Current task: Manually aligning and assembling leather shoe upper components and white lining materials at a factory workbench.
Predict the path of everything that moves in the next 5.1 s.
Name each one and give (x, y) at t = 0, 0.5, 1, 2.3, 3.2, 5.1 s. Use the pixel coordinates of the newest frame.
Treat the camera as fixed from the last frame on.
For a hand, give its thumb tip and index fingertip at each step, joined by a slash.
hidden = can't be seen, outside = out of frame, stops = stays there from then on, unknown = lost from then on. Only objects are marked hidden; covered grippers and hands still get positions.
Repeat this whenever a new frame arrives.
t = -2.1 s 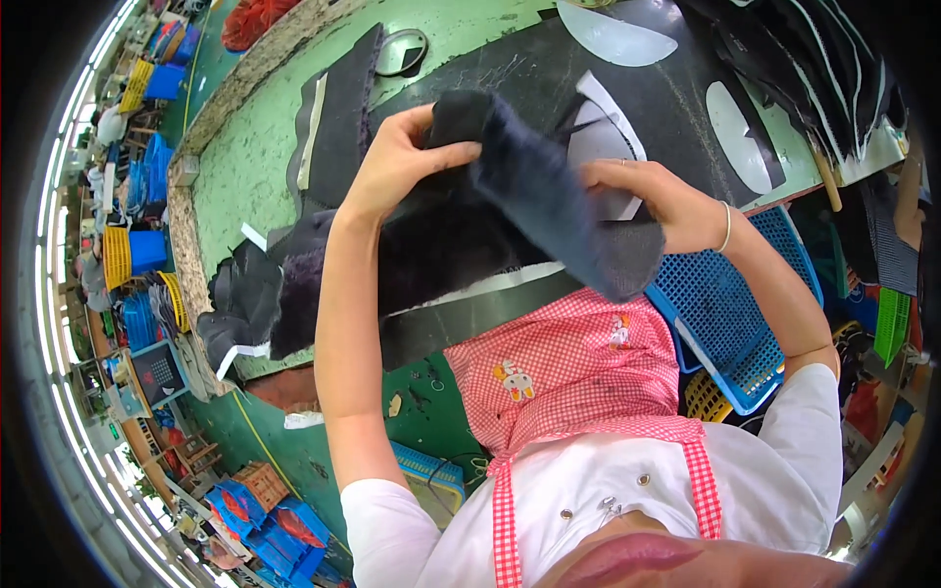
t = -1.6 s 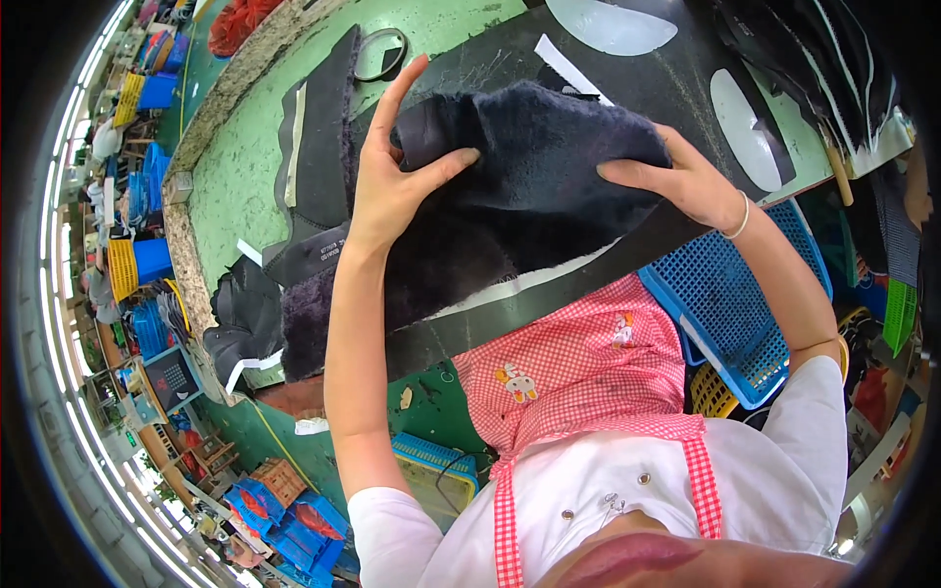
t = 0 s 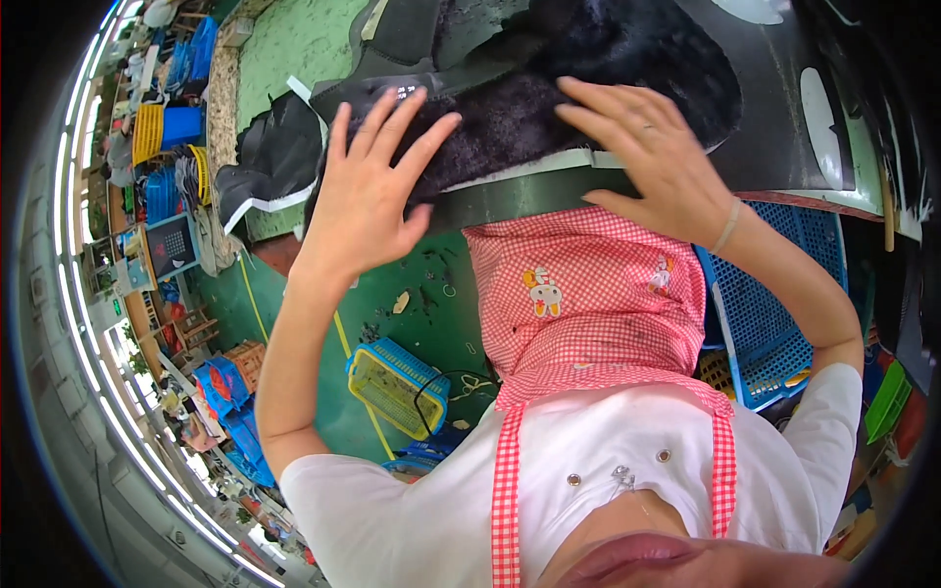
black leather boot upper with white trim: (507, 159) (437, 74) outside (716, 220) outside (594, 94)
dark fur lining piece: (507, 110) (414, 40) hidden hidden hidden hidden
left hand: (419, 193)/(456, 118) (283, 123)/(235, 59) outside (598, 12)/outside (243, 36)/outside (413, 29)/outside
right hand: (603, 183)/(574, 109) (657, 75)/(630, 41) (624, 47)/outside (646, 5)/outside (728, 11)/outside (793, 57)/(833, 95)

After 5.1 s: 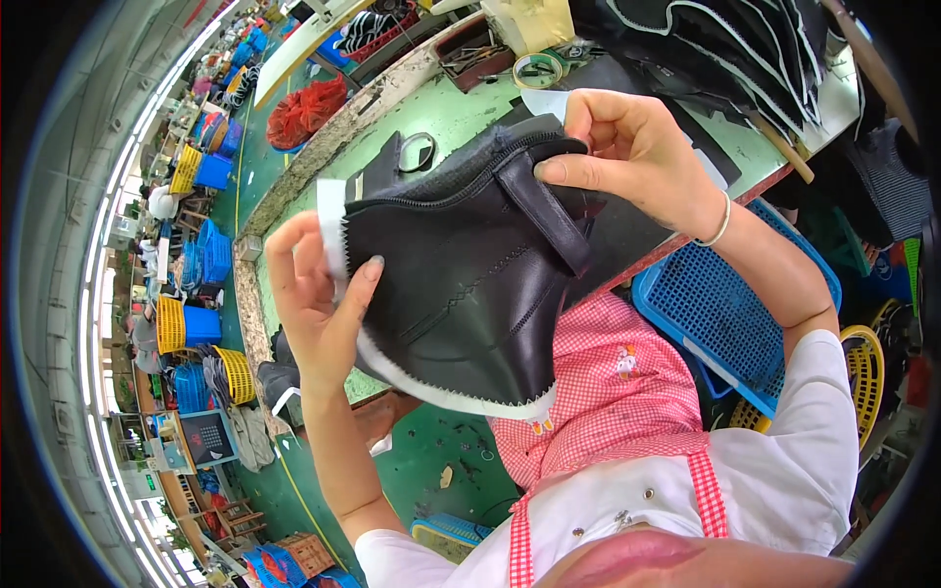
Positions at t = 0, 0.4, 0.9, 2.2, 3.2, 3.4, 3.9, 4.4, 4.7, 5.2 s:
black leather boot upper with white trim: (456, 272) (533, 277) (534, 276) (529, 298) (495, 276) (503, 278) (519, 317) (567, 340) (746, 317) (768, 303)
dark fur lining piece: hidden hidden hidden (523, 181) (498, 167) (498, 163) hidden hidden hidden hidden
gray suede-backed lining piece: (379, 169) (379, 169) (379, 169) (379, 169) (379, 169) (379, 169) (379, 169) (379, 169) (379, 169) (385, 221)
left hand: (374, 265)/(315, 207) (490, 216)/(458, 200) (496, 227)/(455, 203) (472, 246)/(454, 227) (447, 229)/(410, 239) (441, 243)/(398, 262) (490, 234)/(429, 160) (586, 265)/(575, 243) (496, 179)/(509, 215) (417, 223)/(393, 197)
right hand: (545, 174)/(597, 162) (541, 189)/(542, 170) (561, 216)/(572, 194) (628, 202)/(613, 165) (543, 208)/(567, 158) (546, 208)/(589, 186) (531, 254)/(538, 224) (642, 317)/(620, 282) (774, 301)/(762, 276) (764, 245)/(771, 244)

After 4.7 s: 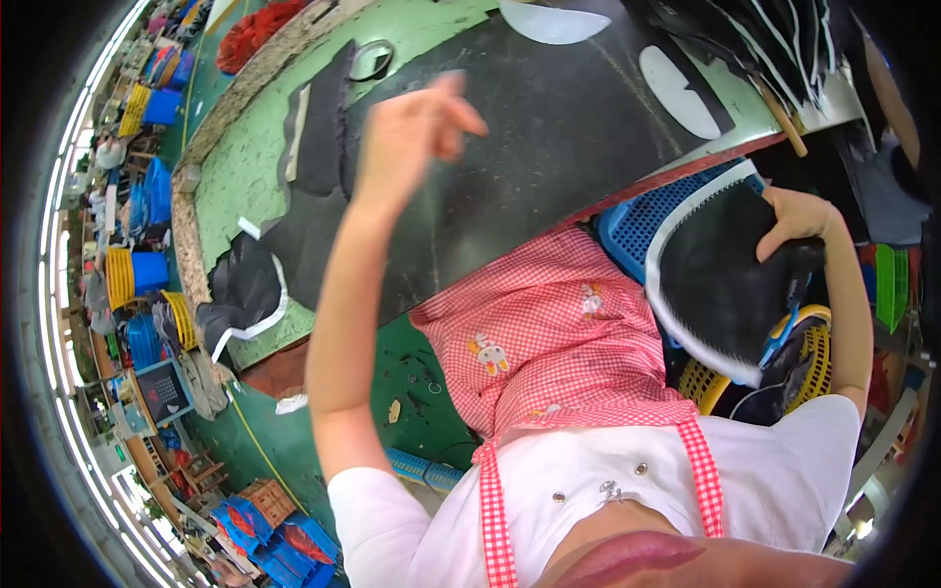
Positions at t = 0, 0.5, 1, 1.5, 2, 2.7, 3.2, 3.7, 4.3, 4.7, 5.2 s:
black leather boot upper with white trim: (720, 272) (741, 261) (725, 266) stops
black leather boot upper with white trim and buckle: (243, 294) (243, 294) (243, 294) (247, 288) (383, 152) (476, 109) (476, 109) (476, 109) (476, 109) (511, 105) (532, 130)
white notched stiffener piece: (678, 93) (678, 93) (615, 150) (652, 118) (645, 14) (571, 48) (455, 153) (460, 157) (463, 161) (451, 147) (479, 179)
gray suede-backed lining piece: (316, 176) (330, 138) (321, 153) stops
left hand: (463, 86)/(473, 129) (368, 141)/(342, 112) (287, 212)/(282, 163) (263, 328)/(248, 284) (435, 175)/(415, 124) (438, 224)/(443, 189) (421, 169)/(425, 186) (419, 169)/(425, 187) (426, 189)/(415, 179) (456, 176)/(442, 118) (454, 215)/(474, 186)
right hand: (754, 262)/(742, 234) (743, 204)/(751, 204) (682, 193)/(659, 151) (720, 109)/(707, 91) (719, 50)/(660, 44) (646, 48)/(609, 56) (511, 116)/(532, 134) (512, 120)/(532, 135) (517, 147)/(529, 131) (472, 176)/(463, 144) (524, 197)/(498, 191)

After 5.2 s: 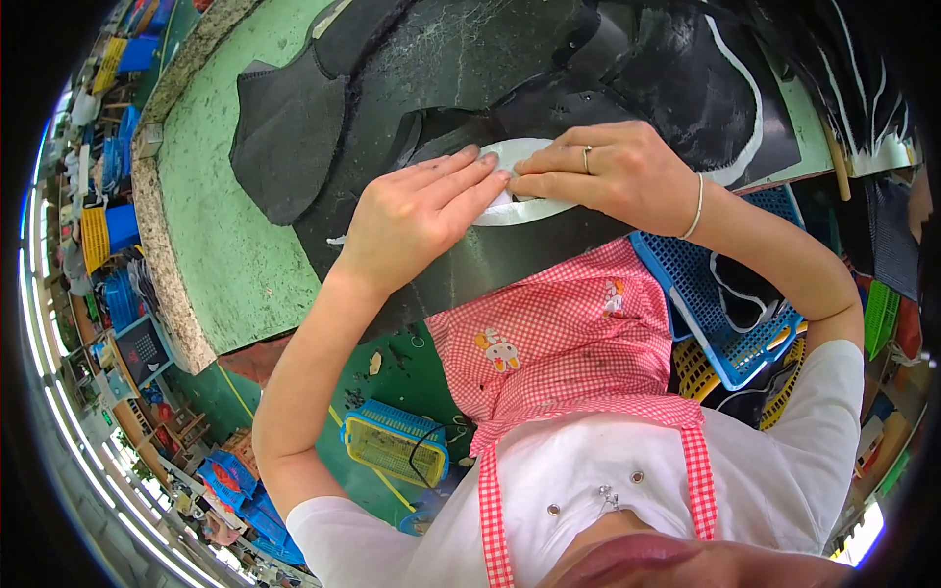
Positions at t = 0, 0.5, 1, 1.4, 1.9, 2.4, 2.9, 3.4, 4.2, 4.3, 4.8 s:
black leather boot upper with white trim and buckle: (588, 110) (590, 141) (546, 122) (539, 80) (539, 80) (509, 90) (461, 99) (331, 128) (424, 126) (444, 119) (530, 131)
white notched stiffener piece: (515, 169) (485, 172) (399, 147) (370, 152) (370, 152) (343, 145) (324, 177) hidden hidden hidden hidden
white half-moon stiffener piece: hidden outside (647, 61) (658, 127) (611, 137) (604, 134) (612, 82) hidden hidden hidden hidden
left hand: (471, 204)/(501, 170) (408, 226)/(470, 168) (557, 237)/(585, 160) (634, 174)/(611, 159) (590, 160)/(554, 174) (492, 175)/(540, 125) (440, 153)/(477, 83) (216, 133)/(258, 67) (407, 204)/(427, 155) (414, 193)/(428, 163) (552, 233)/(553, 233)
right hand: (565, 193)/(534, 181) outside outside (713, 122)/(696, 125) (654, 119)/(663, 141) (648, 213)/(637, 124) (685, 93)/(683, 47) (540, 161)/(496, 93) (567, 148)/(551, 55) (585, 145)/(572, 47) (560, 21)/(533, 1)

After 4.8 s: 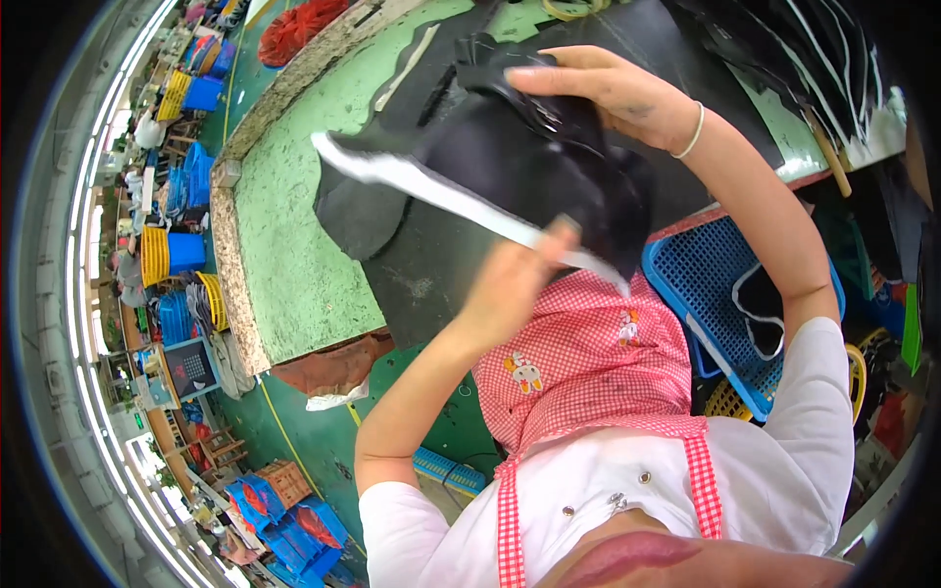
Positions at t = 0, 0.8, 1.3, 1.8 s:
black leather boot upper with white trim and buckle: (522, 169) (576, 251) (540, 273) (510, 305)
gray suede-backed lining piece: (390, 140) (390, 140) (390, 140) (417, 189)
left hand: (553, 250)/(562, 257) (524, 228)/(510, 177) (530, 247)/(520, 221) (340, 166)/(338, 190)
right hand: (539, 89)/(530, 74) (595, 198)/(589, 180) (553, 233)/(528, 208) (580, 262)/(576, 239)

